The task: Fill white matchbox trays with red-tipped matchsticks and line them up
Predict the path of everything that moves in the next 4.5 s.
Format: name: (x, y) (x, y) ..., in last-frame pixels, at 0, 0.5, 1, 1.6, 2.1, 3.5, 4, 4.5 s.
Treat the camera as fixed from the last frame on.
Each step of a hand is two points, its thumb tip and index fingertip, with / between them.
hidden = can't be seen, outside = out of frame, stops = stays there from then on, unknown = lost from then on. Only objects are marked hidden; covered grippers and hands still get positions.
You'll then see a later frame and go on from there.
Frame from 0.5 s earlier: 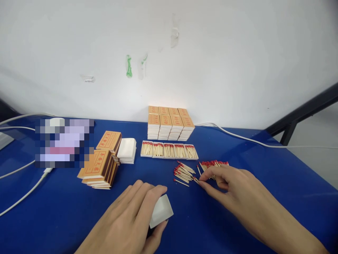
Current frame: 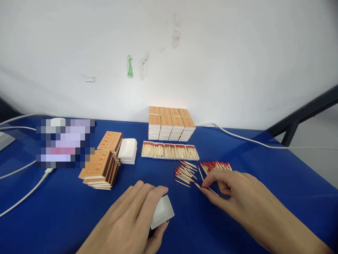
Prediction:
red-tipped matchstick: (200, 188) (188, 165) (187, 167) (187, 171) (187, 171) hidden hidden hidden
red-tipped matchstick: (201, 174) (201, 174) (201, 174) (201, 174) (201, 174) (187, 170) hidden hidden
red-tipped matchstick: (213, 191) (213, 191) (213, 191) (213, 191) (213, 191) (198, 174) (185, 172) hidden
left hand: (155, 211)/(167, 190) (157, 209)/(167, 191) (154, 209)/(168, 191) (171, 209)/(170, 185) (156, 210)/(167, 192) (156, 211)/(167, 192) (153, 213)/(167, 192) (156, 209)/(167, 191)
right hand: (204, 185)/(204, 187) (196, 167)/(195, 171) (194, 165)/(193, 169) (194, 163)/(194, 170) (206, 174)/(204, 180) (199, 173)/(202, 179) (189, 172)/(188, 177) (206, 164)/(208, 170)

